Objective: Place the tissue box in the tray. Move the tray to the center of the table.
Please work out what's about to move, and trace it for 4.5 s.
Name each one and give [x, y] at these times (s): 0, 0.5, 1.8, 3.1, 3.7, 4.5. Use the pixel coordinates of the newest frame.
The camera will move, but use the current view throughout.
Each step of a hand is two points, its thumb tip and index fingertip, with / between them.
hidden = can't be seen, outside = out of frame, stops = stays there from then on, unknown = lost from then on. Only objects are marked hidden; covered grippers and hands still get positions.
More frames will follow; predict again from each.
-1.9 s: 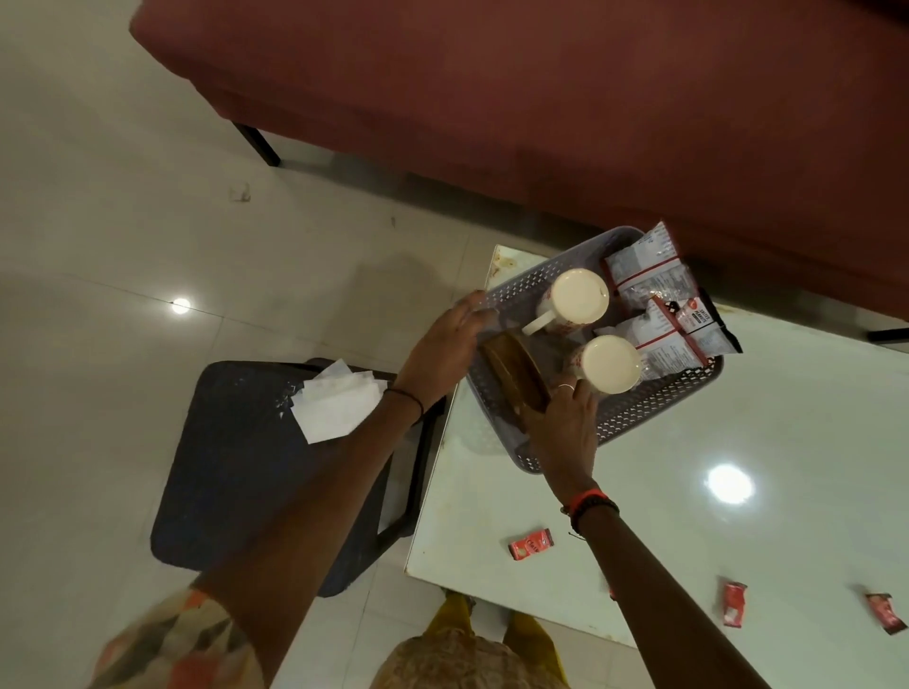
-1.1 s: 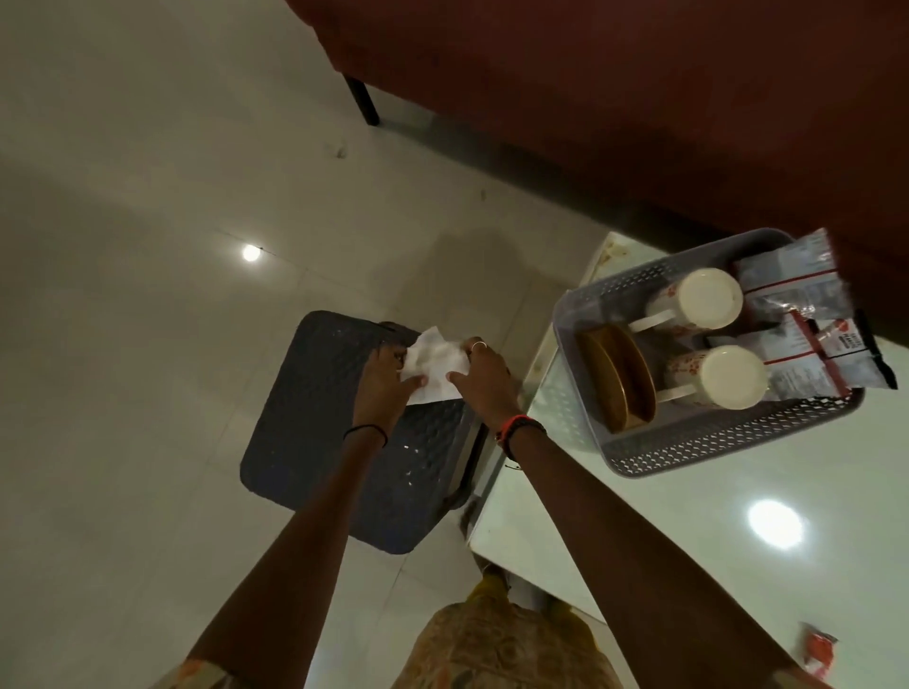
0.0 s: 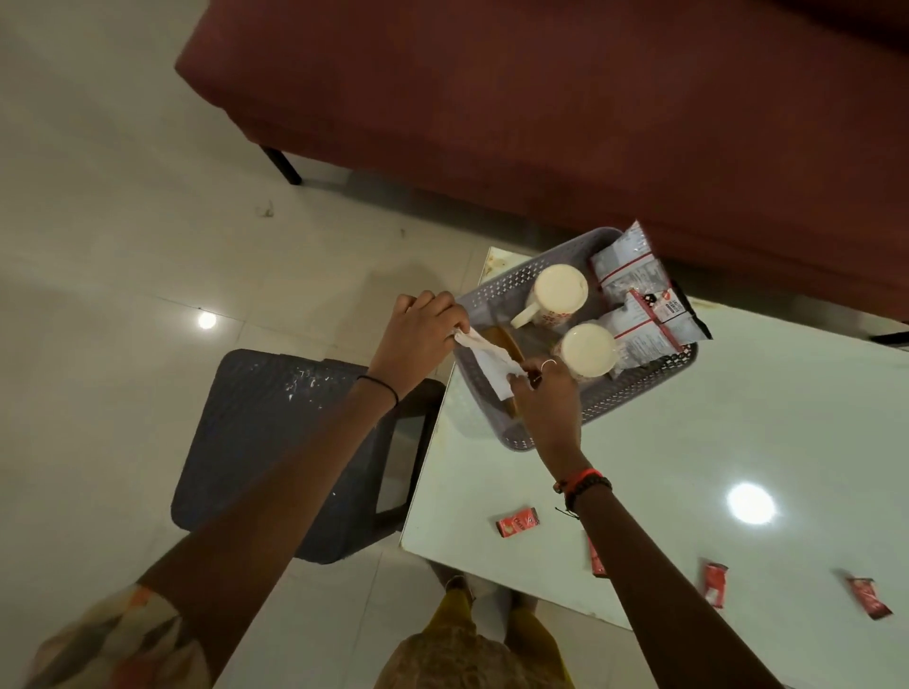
white paper tissues: [491, 362] [483, 362] [477, 387] stops
grey perforated plastic tray: [572, 338] [572, 338] [572, 338] [574, 350] [609, 425] [782, 685]
left hand: [460, 332]/[463, 325] [468, 342]/[483, 343] [431, 347]/[426, 337] [474, 376]/[483, 375] [465, 406]/[475, 417] [580, 583]/[594, 599]
right hand: [516, 374]/[520, 369] [526, 388]/[529, 389] [593, 346]/[599, 359] [694, 317]/[681, 308] [775, 421]/[759, 414] outside

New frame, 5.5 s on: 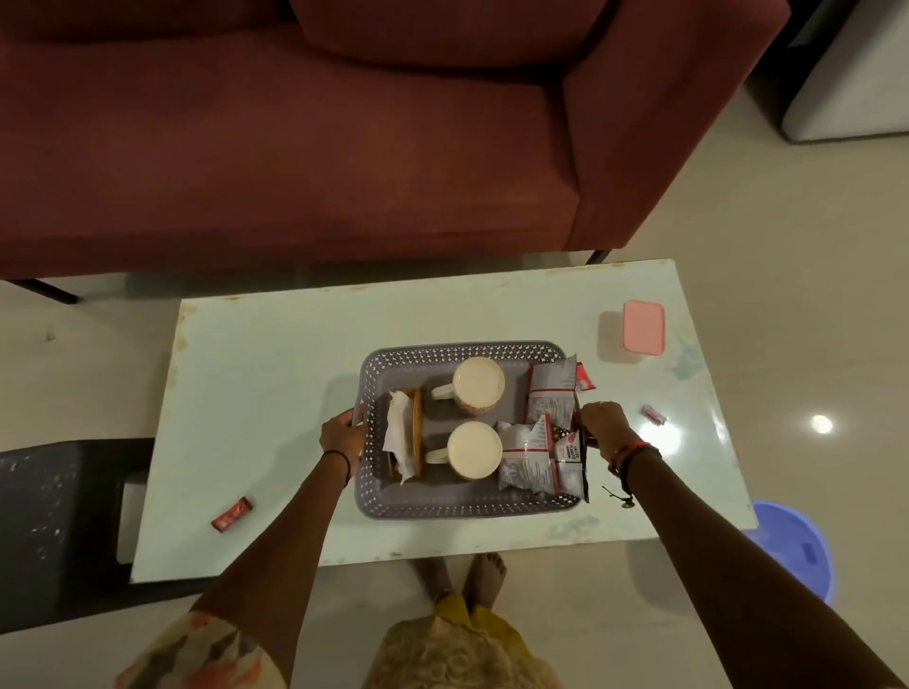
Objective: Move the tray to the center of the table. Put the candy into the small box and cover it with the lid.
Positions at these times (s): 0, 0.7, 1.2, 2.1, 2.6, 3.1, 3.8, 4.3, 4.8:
grey perforated plastic tray: [467, 429] [440, 373] [437, 365] stops
left hand: [371, 421]/[373, 415] [353, 377]/[353, 364] [351, 366]/[351, 357] [354, 390]/[357, 399] [377, 457]/[380, 471] [553, 439]/[548, 449] [646, 353]/[630, 299] stops
right hand: [577, 414]/[575, 413] [539, 355]/[536, 361] [535, 345]/[532, 348] [534, 343]/[535, 359] [559, 389]/[554, 406] [619, 403]/[625, 400] [667, 332]/[676, 313] [648, 332]/[655, 306] [646, 331]/[657, 298]

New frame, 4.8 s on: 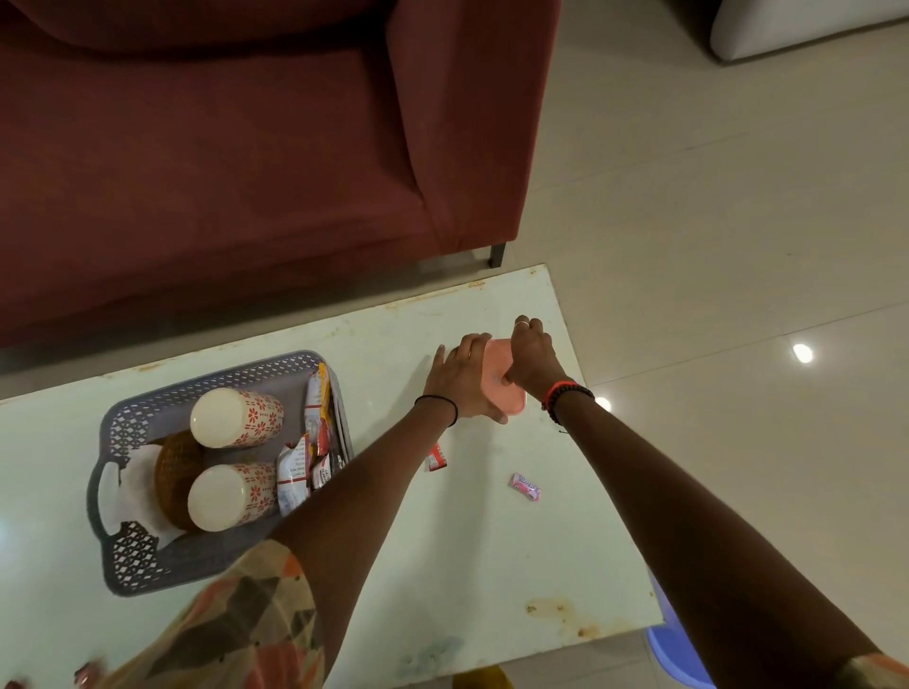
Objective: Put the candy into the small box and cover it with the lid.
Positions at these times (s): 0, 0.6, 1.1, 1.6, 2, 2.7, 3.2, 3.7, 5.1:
pink plastic lid: [501, 375] [497, 387] [531, 438] [556, 434] stops
red wrapped candy: [205, 652] [205, 652] [205, 652] [205, 652] [205, 652] [205, 652] [205, 652] [205, 652] [436, 492]
red wrapped candy: [320, 548] [320, 548] [320, 548] [320, 548] [320, 548] [320, 548] [320, 548] [320, 548] [469, 469]
red wrapped candy: [436, 457] [436, 457] [436, 457] [436, 457] [431, 450] [475, 393] [488, 406] stops
small pink-purple wrapped candy: [525, 487] [525, 487] [525, 487] [525, 487] [518, 488] [520, 383] [500, 373] stops
left hand: [508, 416]/[488, 338] [492, 426]/[462, 337] [434, 459]/[430, 424] [413, 468]/[422, 478] [440, 463]/[441, 477] [472, 406]/[466, 418] [407, 528]/[411, 526] [219, 677]/[189, 681] [430, 506]/[420, 503]
right hand: [504, 379]/[518, 328] [519, 374]/[522, 360] [553, 456]/[553, 456] [560, 505]/[546, 476] [538, 519]/[518, 494] [526, 396]/[518, 390] [477, 456]/[475, 460] [340, 550]/[350, 554] [470, 478]/[488, 479]

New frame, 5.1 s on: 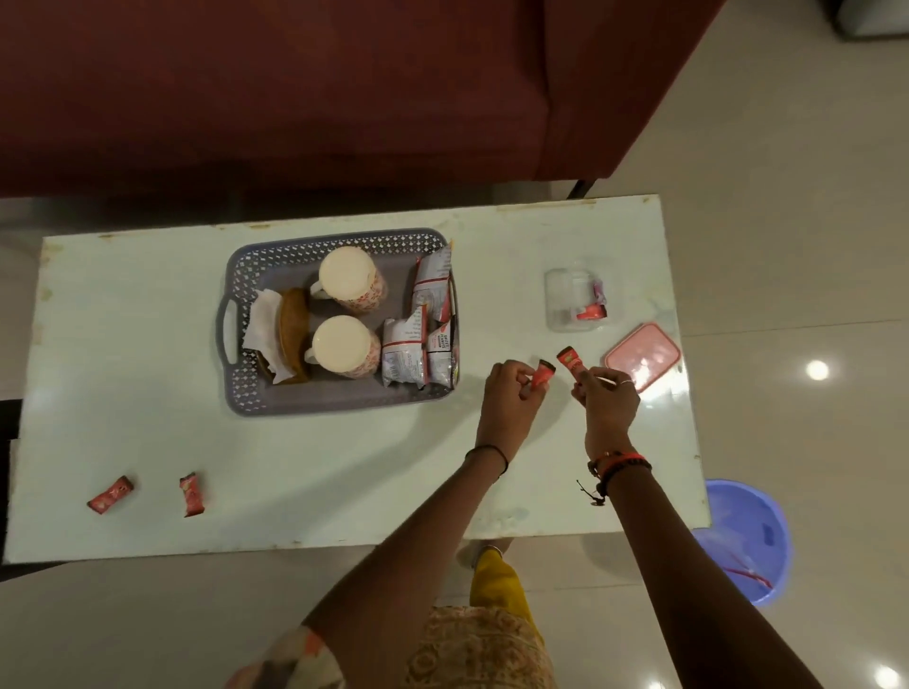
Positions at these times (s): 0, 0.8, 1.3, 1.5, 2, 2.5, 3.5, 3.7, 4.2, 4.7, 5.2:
red wrapped candy: [109, 494] [109, 494] [109, 494] [109, 494] [109, 494] [124, 482] [378, 453] [456, 436] [540, 337] [587, 271] [600, 286]
red wrapped candy: [192, 494] [192, 494] [192, 494] [192, 494] [192, 494] [194, 485] [474, 425] [547, 393] [607, 284] stops
red wrapped candy: [541, 375] [588, 294] [588, 294] [588, 294] [588, 294] [588, 294] [588, 294] [588, 294] [588, 294] hidden hidden
red wrapped candy: [572, 362] [605, 306] stops
left hand: [545, 380]/[532, 378] [582, 306]/[568, 298] [495, 430]/[499, 426] [379, 483]/[383, 476] [123, 525]/[116, 507] [120, 498]/[119, 489] [383, 465]/[385, 441] [452, 446]/[458, 424] [529, 349]/[533, 332] [580, 285]/[572, 266] [581, 299]/[561, 282]
right hand: [578, 367]/[592, 371] [621, 302]/[634, 302] [553, 375]/[562, 383] [456, 415]/[467, 423] [224, 507]/[222, 494] [205, 504]/[187, 488] [493, 433]/[491, 423] [563, 397]/[563, 391] [616, 288]/[612, 290] [667, 323]/[658, 309] [661, 351]/[634, 317]

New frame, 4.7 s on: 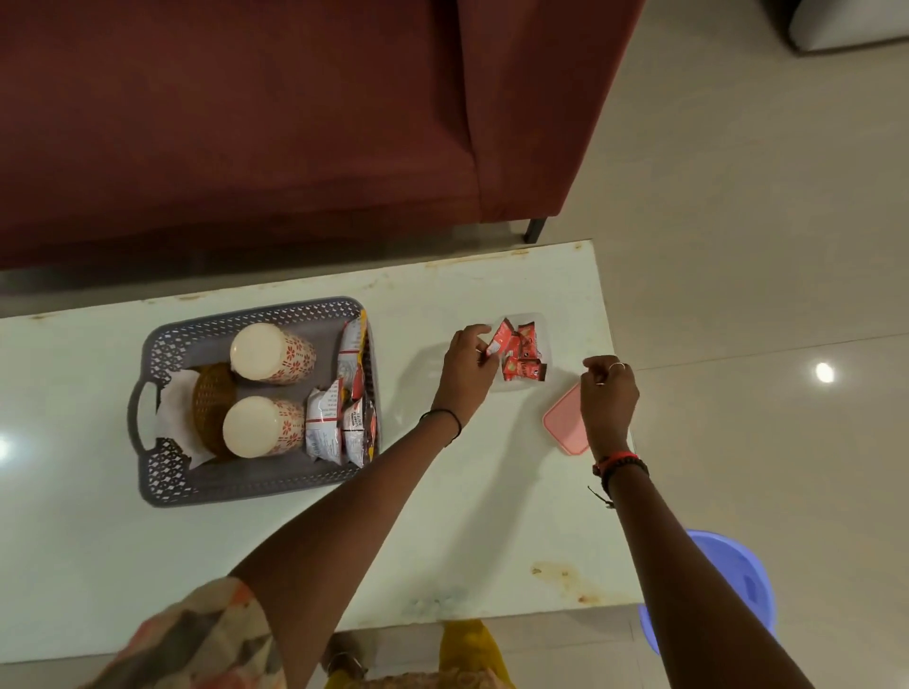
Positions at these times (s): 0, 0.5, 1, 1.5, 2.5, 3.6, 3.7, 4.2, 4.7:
pink plastic lid: [571, 419] [572, 421] [576, 424] [582, 398] [520, 413] [517, 420] [519, 420] [524, 426] [522, 427]
small clear plastic box: [516, 351] [516, 351] [517, 365] [516, 423] [517, 425] [514, 428] stops
red wrapped candy: [500, 338] [513, 353] [513, 353] [513, 353] hidden hidden hidden hidden hidden
left hand: [496, 351]/[489, 329] [504, 361]/[486, 342] [500, 384]/[490, 371] [495, 443]/[487, 429] [493, 430]/[482, 408] [505, 452]/[499, 393] [504, 458]/[504, 390] [494, 439]/[499, 385] [497, 456]/[504, 394]
right hand: [596, 382]/[588, 366] [595, 411]/[566, 374] [599, 410]/[580, 372] [615, 420]/[602, 409] [523, 460]/[513, 428] [523, 437]/[545, 406] [521, 437]/[541, 407] [552, 406]/[543, 404] [545, 406]/[545, 406]

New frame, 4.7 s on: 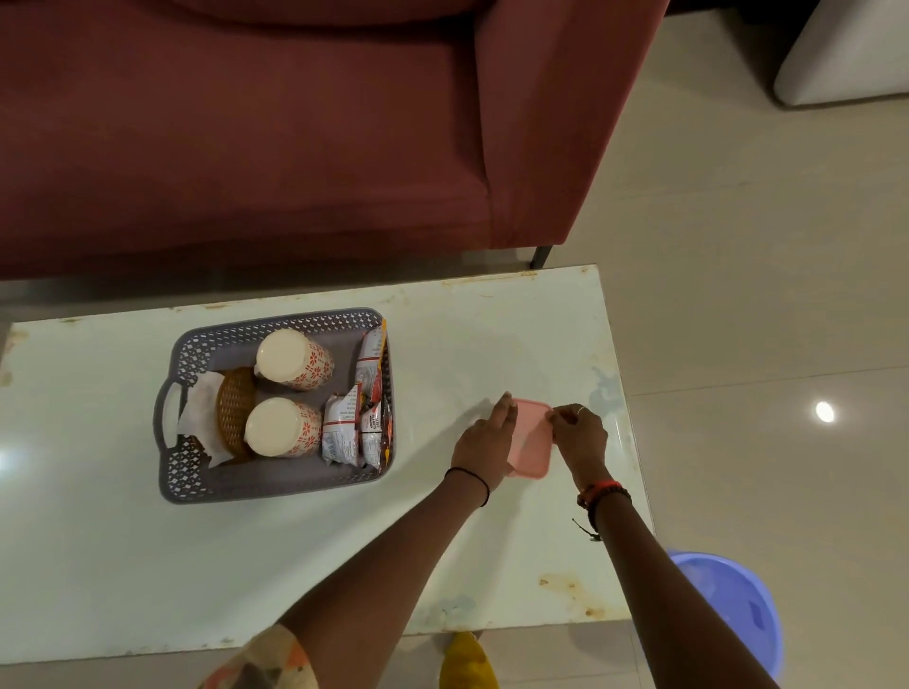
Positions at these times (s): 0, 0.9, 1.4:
left hand: [505, 462]/[512, 402] [501, 456]/[497, 462] [506, 466]/[502, 469]
right hand: [551, 416]/[550, 416] [543, 462]/[546, 453] [539, 446]/[541, 427]

